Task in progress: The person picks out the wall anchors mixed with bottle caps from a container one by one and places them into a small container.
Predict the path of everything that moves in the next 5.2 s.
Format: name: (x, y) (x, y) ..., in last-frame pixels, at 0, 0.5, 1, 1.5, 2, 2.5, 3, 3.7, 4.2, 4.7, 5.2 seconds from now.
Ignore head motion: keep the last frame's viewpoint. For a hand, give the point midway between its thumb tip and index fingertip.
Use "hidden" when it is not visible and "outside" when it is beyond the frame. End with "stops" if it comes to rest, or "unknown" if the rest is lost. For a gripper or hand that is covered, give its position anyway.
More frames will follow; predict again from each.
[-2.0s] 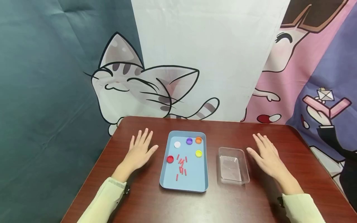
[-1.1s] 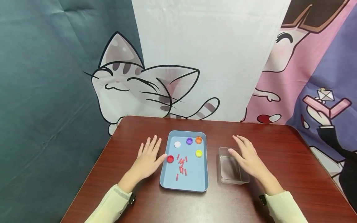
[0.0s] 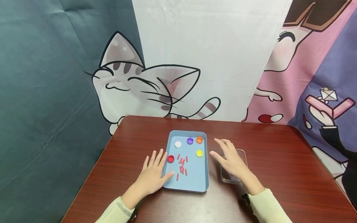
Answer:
small red wall anchor: (187, 159) (187, 159) (187, 159) (187, 159) (187, 159) (187, 159) (186, 159) (190, 155) (201, 152) (211, 153) (221, 154)
right hand: (213, 147) (203, 150) (196, 153) (190, 156) (186, 159) (185, 160) (186, 160) (190, 157) (201, 155) (210, 156) (222, 156)

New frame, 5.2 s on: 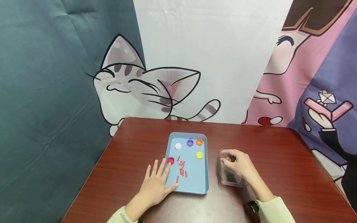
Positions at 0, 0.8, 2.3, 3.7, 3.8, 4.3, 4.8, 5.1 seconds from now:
small red wall anchor: (221, 155) (232, 156) hidden (227, 163) stops
right hand: (222, 158) (232, 159) (210, 159) (188, 170) (187, 171) (185, 175) stops

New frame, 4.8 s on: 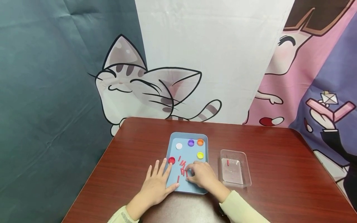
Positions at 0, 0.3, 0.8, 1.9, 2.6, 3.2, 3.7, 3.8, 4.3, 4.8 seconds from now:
small red wall anchor: (187, 174) (187, 174) (187, 173) (202, 164) (214, 160) (224, 161) (232, 161) (234, 161) (236, 161) (237, 158)
right hand: (186, 177) (186, 176) (186, 175) (201, 167) (214, 164) (225, 163) (232, 163) (234, 163) (237, 164) (238, 161)

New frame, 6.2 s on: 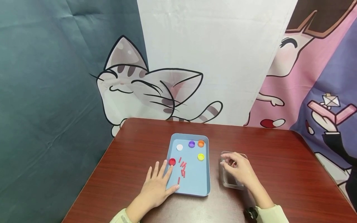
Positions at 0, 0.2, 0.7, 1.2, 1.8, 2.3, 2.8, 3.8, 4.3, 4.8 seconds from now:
right hand: (222, 162) (220, 163) (212, 167) (202, 170) (193, 174) (188, 176) (183, 179) (178, 181) stops

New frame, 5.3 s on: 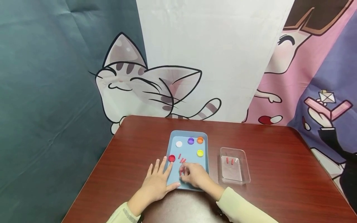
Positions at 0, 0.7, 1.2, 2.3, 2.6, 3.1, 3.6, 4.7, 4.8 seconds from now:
small red wall anchor: (181, 173) (190, 167) (197, 162) (219, 159) (222, 159) (226, 159) hidden hidden hidden
right hand: (180, 176) (189, 170) (197, 166) (219, 162) (223, 162) (226, 163) (229, 160) (211, 161) (211, 161)

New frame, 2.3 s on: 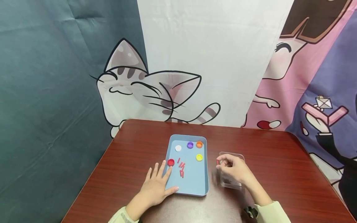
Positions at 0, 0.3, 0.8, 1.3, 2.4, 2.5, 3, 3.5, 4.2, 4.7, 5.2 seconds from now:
small red wall anchor: (218, 162) (221, 163) (225, 163) hidden hidden hidden hidden hidden (224, 171) stops
right hand: (218, 166) (222, 166) (225, 167) (228, 164) (210, 165) (210, 165) (203, 167) (197, 168) (188, 171) (184, 173) (181, 177)

